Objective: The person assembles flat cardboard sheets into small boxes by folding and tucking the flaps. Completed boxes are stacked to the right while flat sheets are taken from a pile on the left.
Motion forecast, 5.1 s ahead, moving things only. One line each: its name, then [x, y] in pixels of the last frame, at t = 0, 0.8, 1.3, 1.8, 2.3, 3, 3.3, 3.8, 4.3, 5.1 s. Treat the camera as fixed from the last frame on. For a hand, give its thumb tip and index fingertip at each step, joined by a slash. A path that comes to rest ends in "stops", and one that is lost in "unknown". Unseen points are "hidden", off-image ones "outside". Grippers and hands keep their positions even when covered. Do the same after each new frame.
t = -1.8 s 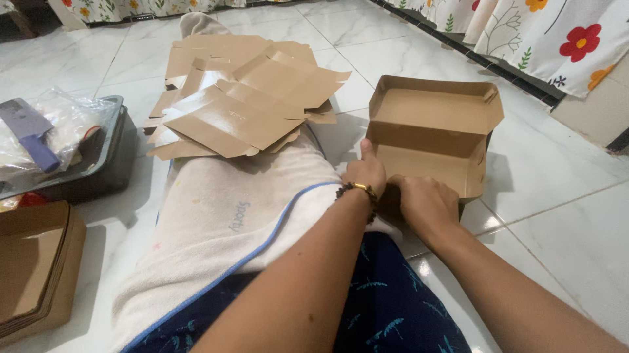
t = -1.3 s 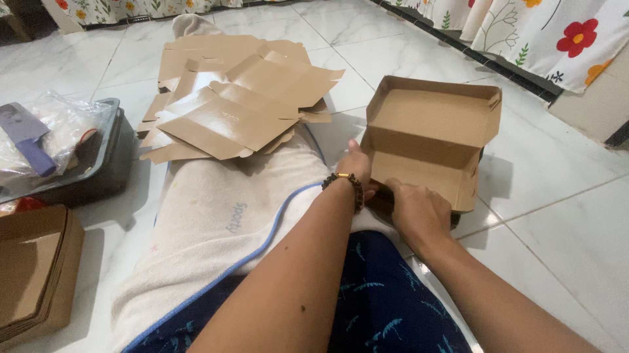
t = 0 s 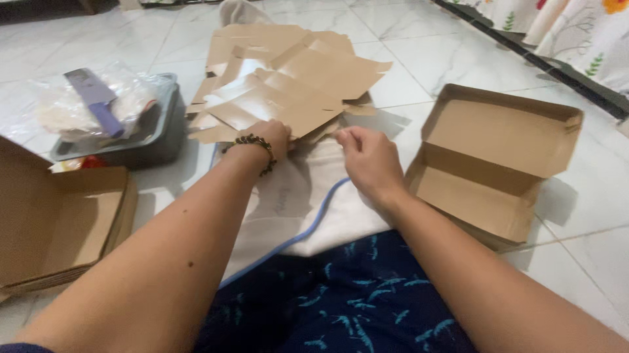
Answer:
brown die-cut cardboard box blank: [290, 90] [118, 138] [101, 157] [98, 147] [80, 160] [98, 152] [44, 162] [50, 154] [88, 138] [52, 140]
left hand: [292, 147]/[285, 145] [286, 104]/[290, 126] [279, 109]/[295, 128] [289, 113]/[300, 135] [296, 125]/[302, 143] [269, 140]/[277, 144] [269, 141]/[273, 148] [280, 129]/[284, 133] [287, 158]/[281, 152] [290, 147]/[283, 153]
right hand: [342, 136]/[339, 139] [295, 164]/[284, 117] [300, 144]/[293, 117] [314, 135]/[297, 120] [310, 140]/[297, 131] [287, 159]/[285, 167] [281, 170]/[287, 173] [290, 139]/[295, 154] [295, 153]/[304, 166] [301, 154]/[302, 149]

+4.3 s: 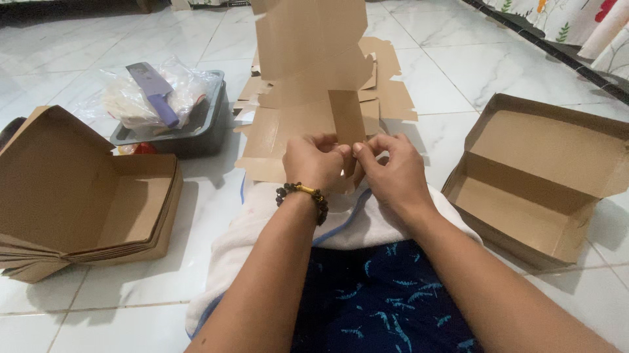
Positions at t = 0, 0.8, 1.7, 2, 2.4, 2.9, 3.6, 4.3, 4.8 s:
brown die-cut cardboard box blank: [307, 90] [299, 87] [281, 85] [282, 83] [281, 91] [288, 94] [286, 93] [329, 109] [315, 99]
left hand: [344, 152]/[337, 145] [350, 141]/[342, 146] [349, 130]/[338, 134] [340, 114]/[330, 135] [351, 128]/[346, 136] [342, 127]/[331, 137] [350, 131]/[342, 140] [350, 158]/[348, 154] [346, 147]/[344, 143]
right hand: [357, 146]/[362, 161] [363, 148]/[363, 144] [375, 129]/[366, 162] [370, 135]/[358, 164] [371, 134]/[359, 159] [373, 136]/[365, 159] [365, 141]/[366, 162] [372, 138]/[374, 138] [354, 147]/[364, 146]

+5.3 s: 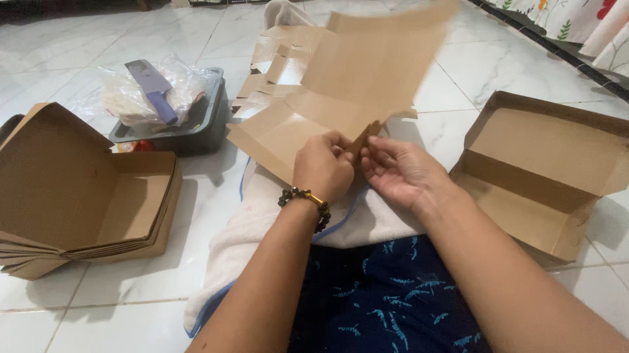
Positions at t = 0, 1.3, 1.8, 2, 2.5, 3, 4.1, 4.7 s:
brown die-cut cardboard box blank: [329, 100] [309, 91] [303, 86] [300, 86] [302, 98] [321, 90] [328, 97] [314, 111]
left hand: [347, 154]/[351, 148] [341, 135]/[336, 129] [344, 135]/[334, 126] [336, 128]/[331, 121] [346, 158]/[343, 149] [348, 131]/[336, 133] [251, 145]/[263, 146] [326, 75]/[330, 94]
right hand: [375, 137]/[374, 138] [354, 135]/[367, 120] [354, 132]/[362, 128] [356, 133]/[356, 126] [359, 155]/[348, 155] [362, 147]/[355, 142] [378, 138]/[379, 135] [307, 167]/[330, 140]

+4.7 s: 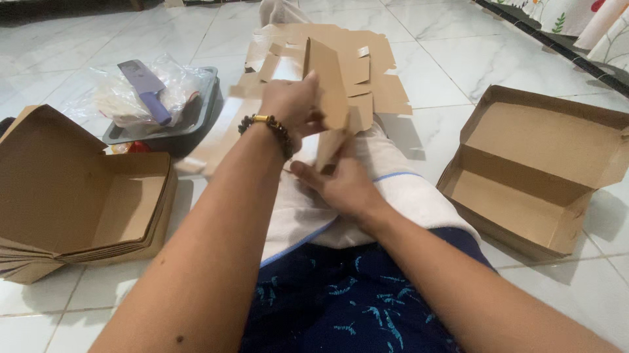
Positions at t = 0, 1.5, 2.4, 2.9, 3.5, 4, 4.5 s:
brown die-cut cardboard box blank: [307, 108] [267, 79] [280, 94] [294, 87] [299, 91] [304, 89] [301, 100]
left hand: [317, 71]/[323, 91] [269, 77]/[266, 67] [304, 126]/[299, 104] [319, 114]/[309, 102] [320, 112]/[311, 119] [318, 104]/[308, 115] [324, 118]/[322, 116]
right hand: [301, 165]/[324, 137] [297, 118]/[298, 116] [318, 120]/[330, 121] [332, 109]/[343, 103] [339, 120]/[336, 114] [336, 117]/[349, 115] [347, 122]/[343, 163]

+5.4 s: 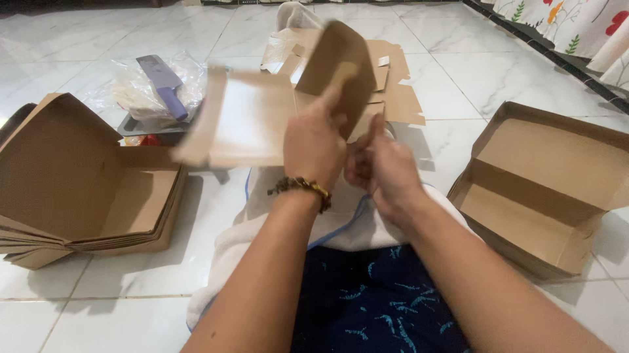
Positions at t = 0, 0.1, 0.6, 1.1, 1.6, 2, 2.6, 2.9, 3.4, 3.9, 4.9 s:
brown die-cut cardboard box blank: [290, 106] [295, 105] [299, 122] [291, 128] [290, 133] [290, 133] [301, 126] [300, 116] [289, 117] [291, 118] [308, 132]
left hand: [333, 125]/[341, 95] [336, 146]/[349, 122] [342, 174]/[359, 167] [343, 149]/[339, 148] [345, 140]/[342, 143] [344, 141]/[339, 136] [337, 138]/[330, 136] [329, 126]/[324, 118] [341, 120]/[337, 118] [347, 131]/[340, 126] [337, 206]/[319, 172]
right hand: [380, 117]/[356, 148] [397, 105]/[360, 132] [388, 152]/[378, 152] [398, 120]/[376, 129] [356, 142]/[369, 109] [354, 137]/[365, 106] [367, 128]/[364, 123] [368, 119]/[372, 117] [357, 129]/[354, 114] [366, 118]/[365, 125] [353, 143]/[358, 143]

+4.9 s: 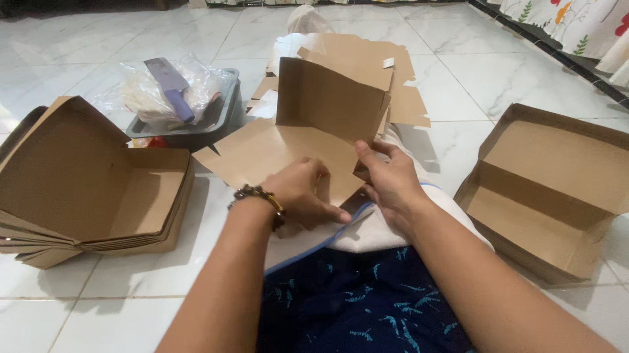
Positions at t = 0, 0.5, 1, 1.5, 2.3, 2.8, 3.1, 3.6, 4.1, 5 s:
brown die-cut cardboard box blank: [313, 132] [308, 124] [314, 132] [314, 134] [291, 131] [297, 126] [299, 124] [305, 75] [305, 85] [300, 99]
left hand: [342, 207]/[324, 173] [338, 149]/[335, 152] [348, 177]/[336, 171] [344, 176]/[338, 172] [334, 151]/[329, 150] [357, 192]/[351, 180] [336, 159]/[332, 163] [346, 150]/[341, 151] [352, 153]/[347, 155] [358, 156]/[357, 145]
right hand: [358, 144]/[363, 144] [350, 155]/[329, 167] [363, 151]/[350, 167] [367, 147]/[353, 167] [344, 161]/[341, 191] [360, 171]/[353, 176] [363, 158]/[357, 163] [359, 145]/[357, 150] [359, 148]/[361, 154] [365, 155]/[369, 154]

